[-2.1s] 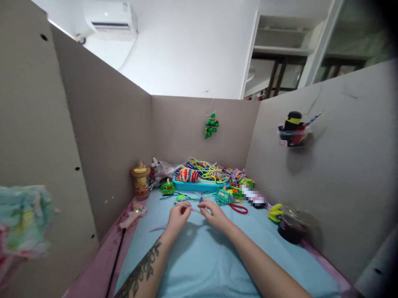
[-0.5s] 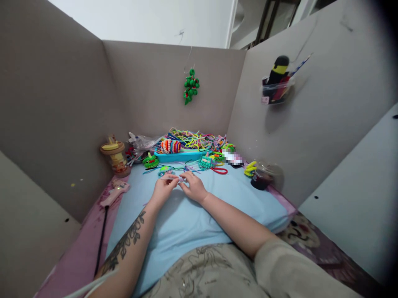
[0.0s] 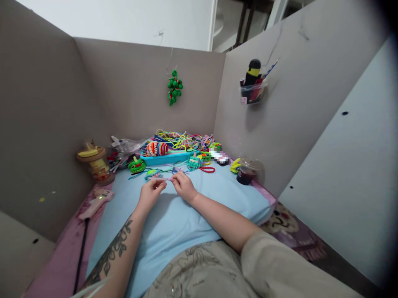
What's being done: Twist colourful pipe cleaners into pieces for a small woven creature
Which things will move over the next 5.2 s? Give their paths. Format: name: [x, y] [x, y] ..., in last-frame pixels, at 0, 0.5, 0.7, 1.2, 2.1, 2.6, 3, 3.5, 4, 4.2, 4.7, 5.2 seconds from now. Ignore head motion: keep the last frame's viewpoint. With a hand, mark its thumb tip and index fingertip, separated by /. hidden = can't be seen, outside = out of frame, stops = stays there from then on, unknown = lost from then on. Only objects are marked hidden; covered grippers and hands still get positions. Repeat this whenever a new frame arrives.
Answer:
right hand: [172, 180]/[171, 181] [172, 180]/[172, 181] [173, 181]/[172, 182] [168, 186]/[168, 181] [174, 180]/[173, 182] [172, 185]/[174, 188] [168, 187]/[167, 181] [173, 181]/[172, 183] [174, 181]/[174, 183] [172, 182]/[174, 183] [170, 185]/[166, 185] [173, 181]/[170, 182]

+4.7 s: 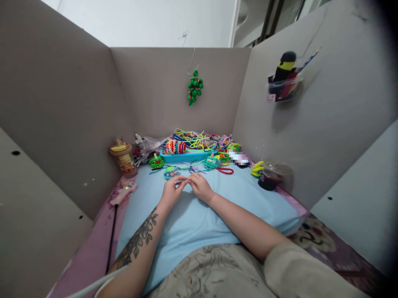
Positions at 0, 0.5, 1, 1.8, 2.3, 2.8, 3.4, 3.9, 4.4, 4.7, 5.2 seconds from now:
thin lilac pipe cleaner: [188, 180] [186, 177] [188, 180] [188, 181] [188, 179] [179, 182] stops
left hand: [186, 182]/[187, 180] [184, 180]/[185, 179] [186, 183]/[186, 181] [186, 182]/[186, 183] [188, 180]/[186, 180] [179, 183]/[177, 183] [176, 186]/[176, 184] [178, 187]/[177, 187] [175, 186]/[176, 187] [174, 186]/[175, 186] [177, 188]/[178, 186]
right hand: [188, 181]/[185, 182] [191, 178]/[188, 179] [191, 179]/[189, 180] [189, 182]/[190, 183] [190, 180]/[186, 180] [180, 183]/[177, 184] [181, 184]/[179, 185] [182, 183]/[183, 185] [181, 185]/[180, 181] [179, 186]/[178, 186] [181, 183]/[180, 183]

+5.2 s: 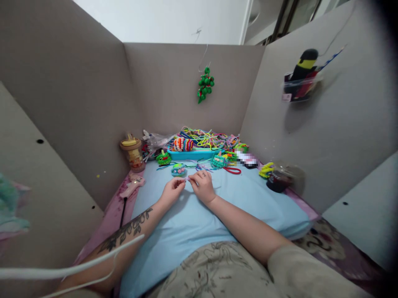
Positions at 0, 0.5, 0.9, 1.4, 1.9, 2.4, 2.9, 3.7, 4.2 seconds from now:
left hand: [185, 183]/[186, 182] [184, 179]/[184, 185] [183, 180]/[183, 180] [184, 181]/[184, 181] [184, 182]/[186, 179] [185, 182]/[186, 181] [182, 178]/[183, 182] stops

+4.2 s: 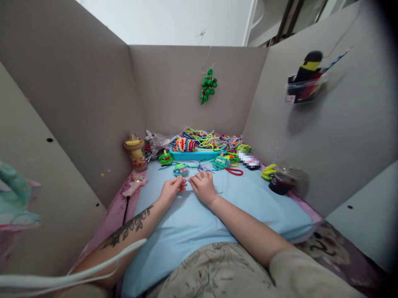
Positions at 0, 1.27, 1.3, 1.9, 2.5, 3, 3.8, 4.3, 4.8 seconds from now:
left hand: [183, 177]/[186, 182] [184, 179]/[185, 185] [184, 179]/[185, 185] [182, 177]/[180, 173] stops

